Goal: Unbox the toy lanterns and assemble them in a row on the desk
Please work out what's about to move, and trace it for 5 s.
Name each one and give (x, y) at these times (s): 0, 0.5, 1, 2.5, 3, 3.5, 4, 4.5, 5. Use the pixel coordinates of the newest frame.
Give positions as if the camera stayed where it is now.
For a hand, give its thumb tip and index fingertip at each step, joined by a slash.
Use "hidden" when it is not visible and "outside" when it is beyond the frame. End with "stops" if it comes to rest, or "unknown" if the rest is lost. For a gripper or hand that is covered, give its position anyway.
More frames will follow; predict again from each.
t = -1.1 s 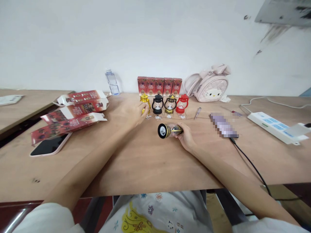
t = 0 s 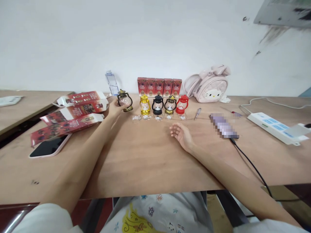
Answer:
bronze toy lantern: (125, 101) (133, 106) stops
red lantern box: (159, 87) (159, 87) (159, 87) (164, 73) (148, 124) (152, 123) (147, 119) (144, 115) (149, 120)
left hand: (131, 105)/(126, 99) (139, 114)/(135, 102) (116, 101)/(117, 105) (114, 103)/(115, 108) (138, 125)/(136, 121) (145, 121)/(138, 120) (137, 116)/(134, 118) (135, 113)/(133, 118) (138, 116)/(133, 118)
right hand: (176, 123)/(175, 126) (176, 124)/(175, 126) (177, 99)/(176, 96) (170, 80)/(179, 66) (160, 126)/(161, 122) (164, 130)/(161, 128) (171, 128)/(164, 127) (188, 178)/(182, 189) (166, 129)/(161, 130)

